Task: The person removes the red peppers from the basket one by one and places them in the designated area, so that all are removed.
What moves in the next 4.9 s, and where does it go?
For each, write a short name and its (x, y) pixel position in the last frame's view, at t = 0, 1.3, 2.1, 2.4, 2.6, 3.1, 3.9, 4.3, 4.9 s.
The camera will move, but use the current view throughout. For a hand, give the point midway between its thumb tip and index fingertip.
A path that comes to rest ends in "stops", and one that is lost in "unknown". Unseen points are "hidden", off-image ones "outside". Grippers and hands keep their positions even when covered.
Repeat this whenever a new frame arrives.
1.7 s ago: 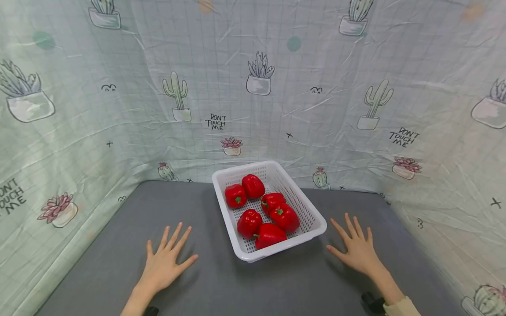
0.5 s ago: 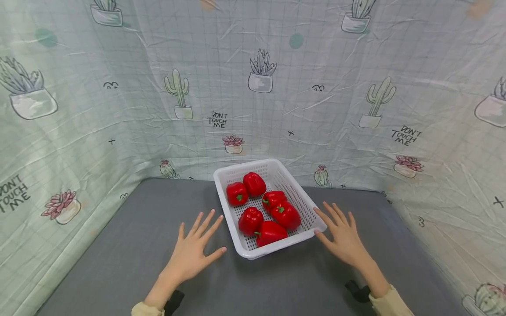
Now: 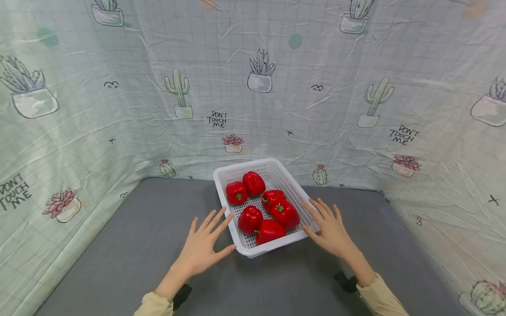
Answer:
red bell pepper: (285, 215) (285, 215) (285, 215) (281, 210) (281, 210) (282, 211) (286, 214) (288, 210) (297, 208)
left hand: (232, 231) (242, 230) stops
right hand: (302, 218) (283, 207) (279, 208) (278, 210) (278, 211) (278, 213) (282, 217) (283, 213) (291, 210)

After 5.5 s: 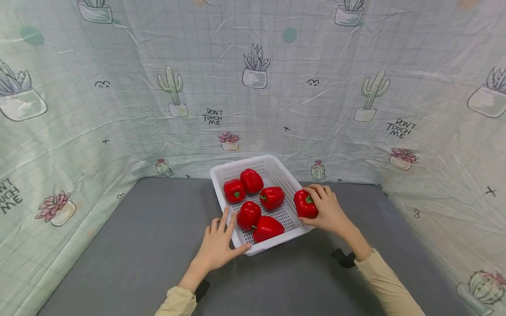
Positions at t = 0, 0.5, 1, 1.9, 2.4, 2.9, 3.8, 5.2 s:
red bell pepper: (306, 204) (316, 201) (325, 198) (331, 195) (330, 193) (329, 190) (325, 188) (324, 189)
right hand: (300, 205) (311, 203) (323, 199) (328, 193) (328, 190) (327, 188) (323, 186) (322, 186)

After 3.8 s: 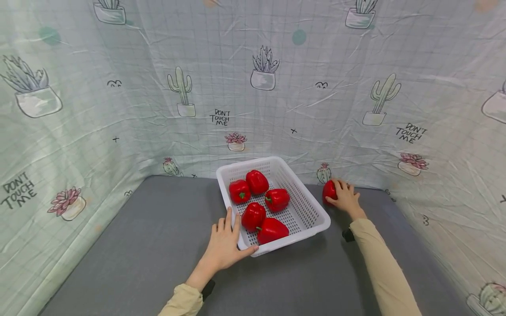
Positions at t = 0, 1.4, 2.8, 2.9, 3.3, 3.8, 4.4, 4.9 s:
right hand: (329, 189) (328, 189) (332, 193) (332, 194) (325, 204) (302, 212) (280, 213) (267, 216)

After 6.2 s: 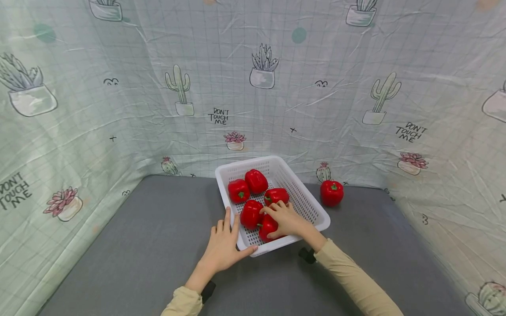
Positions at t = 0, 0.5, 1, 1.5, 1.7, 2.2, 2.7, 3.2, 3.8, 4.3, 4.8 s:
red bell pepper: (270, 227) (270, 226) (270, 223) (268, 219) (268, 214) (274, 211) (281, 211) (289, 212) (302, 210) (315, 209) (329, 208)
right hand: (263, 226) (264, 225) (265, 223) (263, 218) (263, 214) (267, 212) (274, 212) (283, 214) (299, 213) (313, 210) (330, 206)

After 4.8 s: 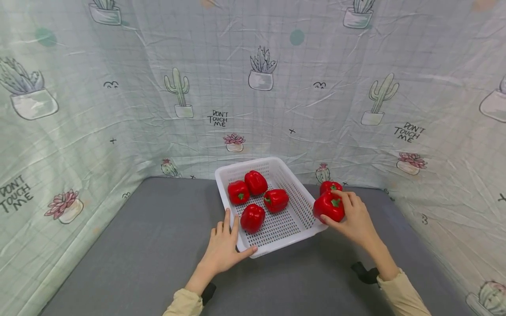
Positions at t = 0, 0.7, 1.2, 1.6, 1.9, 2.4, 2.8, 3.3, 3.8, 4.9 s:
red bell pepper: (328, 209) (345, 209) (351, 207) (355, 205) (357, 202) (356, 197) stops
right hand: (329, 207) (345, 206) (351, 203) (356, 199) (358, 195) (358, 191) (356, 190) (354, 188) (351, 191) (352, 194)

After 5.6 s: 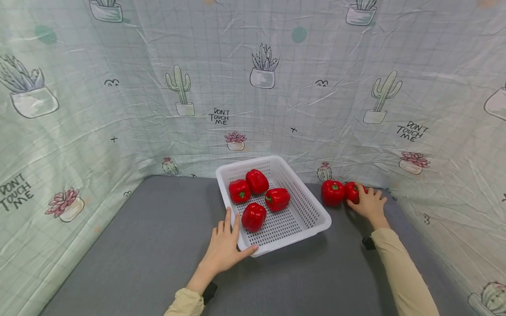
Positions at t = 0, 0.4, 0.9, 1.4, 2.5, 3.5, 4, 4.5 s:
right hand: (352, 193) (352, 194) (352, 192) (343, 190) (292, 207) (262, 213) (251, 217) (249, 222)

